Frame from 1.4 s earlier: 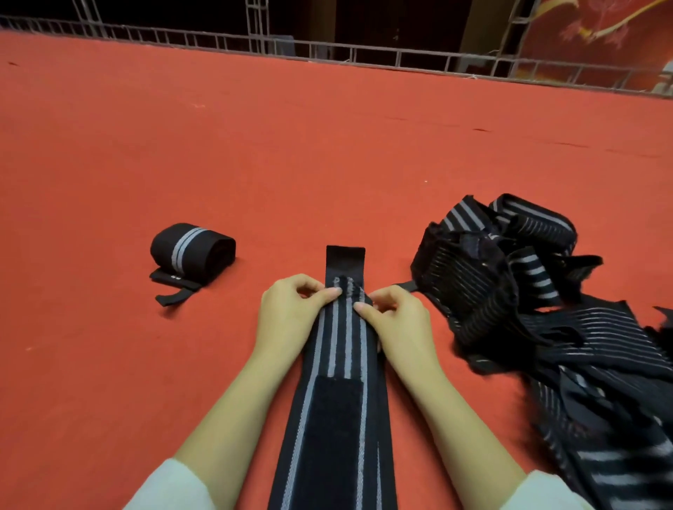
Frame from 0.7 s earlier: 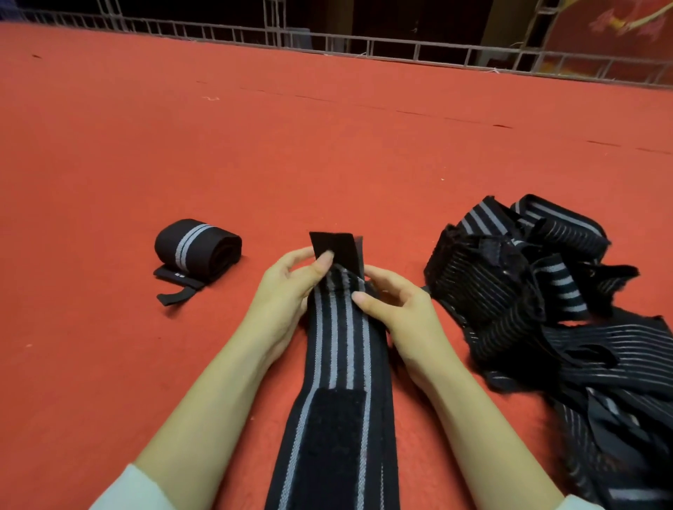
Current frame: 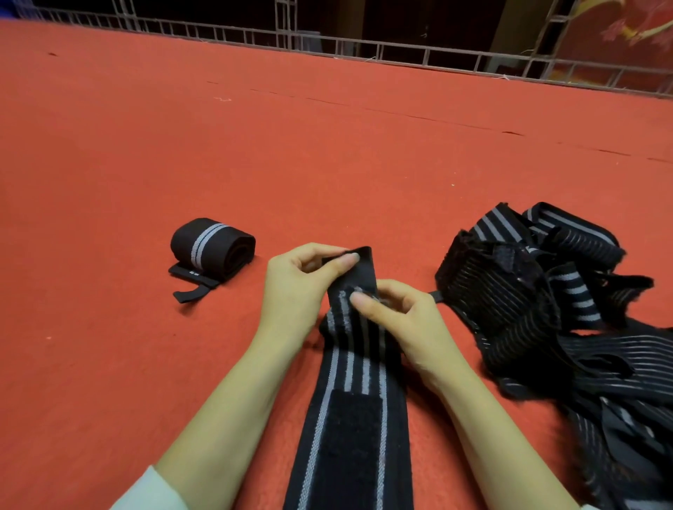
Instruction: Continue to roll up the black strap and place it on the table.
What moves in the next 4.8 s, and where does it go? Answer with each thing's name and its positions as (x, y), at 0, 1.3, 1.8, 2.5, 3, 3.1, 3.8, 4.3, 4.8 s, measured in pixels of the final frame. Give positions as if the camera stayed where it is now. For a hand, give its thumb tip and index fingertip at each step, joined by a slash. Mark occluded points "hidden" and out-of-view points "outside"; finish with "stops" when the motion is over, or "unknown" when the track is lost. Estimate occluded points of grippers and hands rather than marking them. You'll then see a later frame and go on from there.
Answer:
black strap with wide grey stripes: (354, 368) (362, 370) (358, 367) (358, 369) (359, 359) (357, 355) (359, 358) (373, 353) (365, 332)
left hand: (353, 257)/(352, 252) (360, 285)/(369, 260) (364, 271)/(362, 262) (373, 297)/(375, 276) (370, 286)/(366, 264) (364, 287)/(360, 261) (358, 267)/(368, 273) (372, 278)/(370, 250) (365, 283)/(358, 255)
right hand: (355, 298)/(349, 291) (378, 270)/(365, 282) (371, 288)/(378, 261) (386, 266)/(367, 284) (369, 286)/(379, 268) (363, 290)/(369, 273) (376, 284)/(375, 268) (386, 290)/(383, 263) (352, 321)/(368, 275)

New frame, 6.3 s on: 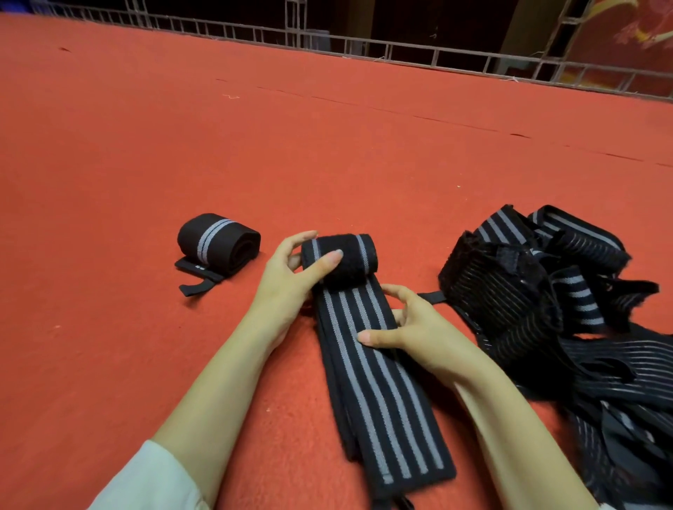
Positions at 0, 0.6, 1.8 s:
black strap with wide grey stripes: (357, 321) (370, 316) (384, 307)
left hand: (339, 254)/(325, 232) (373, 275)/(359, 242) (373, 287)/(367, 246)
right hand: (359, 340)/(365, 291) (396, 255)/(363, 264) (389, 265)/(375, 257)

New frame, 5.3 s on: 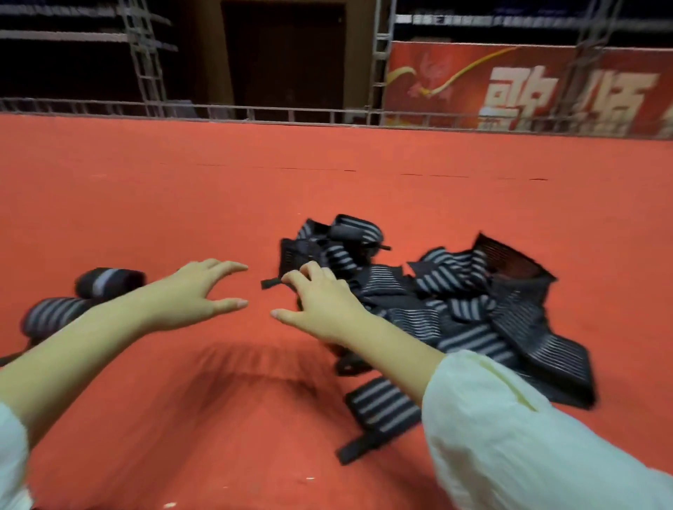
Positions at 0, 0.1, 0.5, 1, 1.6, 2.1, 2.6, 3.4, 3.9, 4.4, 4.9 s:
black strap with thin pinstripes: (547, 352) (547, 352) (547, 352) (567, 351) (572, 347) (596, 324) (637, 274) hidden (138, 325) (232, 363) (233, 375)
right hand: (271, 309)/(284, 276) (335, 307)/(346, 274) (521, 328)/(530, 292) (534, 320)/(536, 307) (581, 319)/(581, 312) (577, 273)/(589, 250) (617, 190)/(622, 180) unknown

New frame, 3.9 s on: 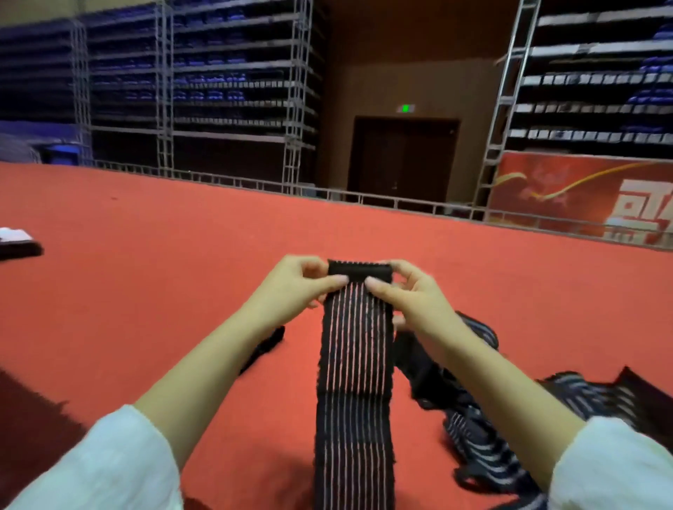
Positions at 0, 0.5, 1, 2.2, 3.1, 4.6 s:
black strap with thin pinstripes: (355, 384) (345, 431) (343, 444) hidden hidden hidden
black strap with thin pinstripes: (644, 397) hidden hidden (661, 424) outside outside
left hand: (347, 279)/(337, 288) (334, 368)/(331, 373) (331, 375)/(330, 370) (629, 450)/(621, 419) (665, 423)/outside outside
right hand: (367, 286)/(366, 268) (345, 383)/(345, 358) (346, 383)/(347, 364) outside outside outside

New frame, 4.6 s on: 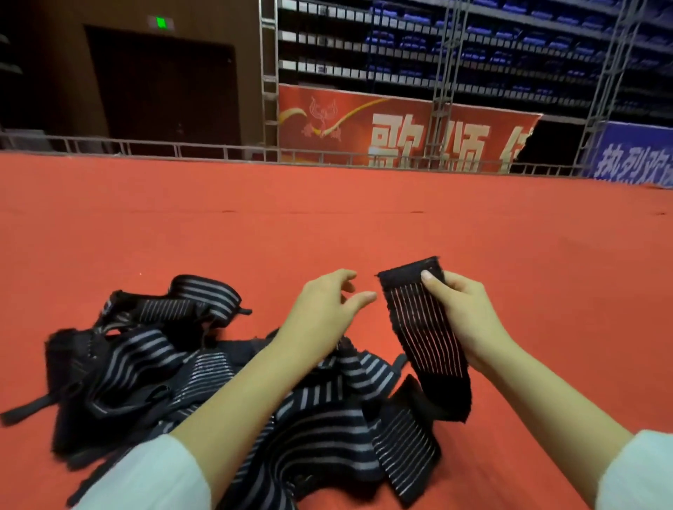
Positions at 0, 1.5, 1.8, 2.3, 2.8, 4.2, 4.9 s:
black strap with thin pinstripes: (429, 342) (257, 394) (250, 392) (245, 390) (265, 406) (389, 306) (285, 419)
left hand: (374, 288)/(360, 267) (235, 359)/(251, 309) (228, 345)/(237, 325) (202, 336)/(208, 316) (240, 339)/(243, 336) (180, 354)/(175, 345) (142, 295)/(164, 286)
right hand: (421, 273)/(409, 285) (240, 318)/(238, 317) (242, 439)/(242, 408) (258, 396)/(248, 398) (249, 340)/(282, 316) (388, 273)/(390, 270) (297, 392)/(297, 334)

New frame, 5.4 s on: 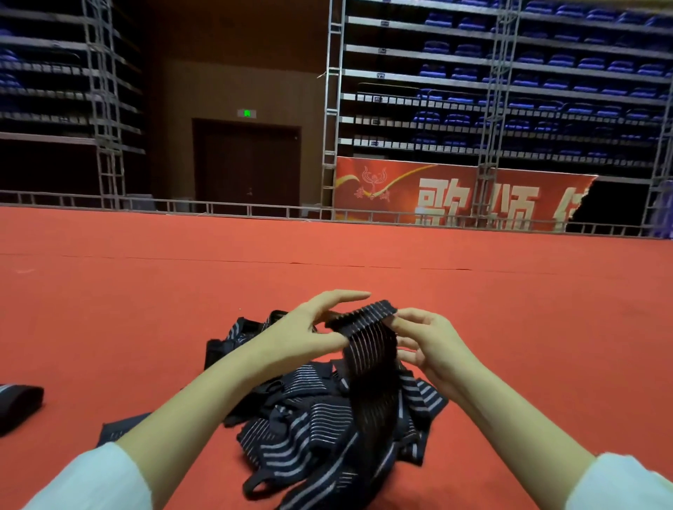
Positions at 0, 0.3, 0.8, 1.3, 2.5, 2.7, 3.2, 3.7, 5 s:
black strap with thin pinstripes: (371, 373) (365, 389) (367, 375) (335, 320) (121, 469) (127, 457) (121, 448) (123, 453) (118, 469)
left hand: (355, 337)/(374, 293) (347, 311)/(353, 316) (336, 279)/(343, 291) (332, 162)/(333, 153) (112, 420)/(101, 432) (119, 411)/(108, 428) (111, 398)/(107, 416) (118, 395)/(105, 409) (118, 401)/(119, 392)
right hand: (380, 320)/(382, 321) (373, 324)/(376, 326) (370, 305)/(370, 291) (374, 172)/(359, 164) (139, 418)/(152, 425) (144, 415)/(155, 423) (132, 401)/(127, 401) (138, 398)/(150, 379) (132, 398)/(130, 394)

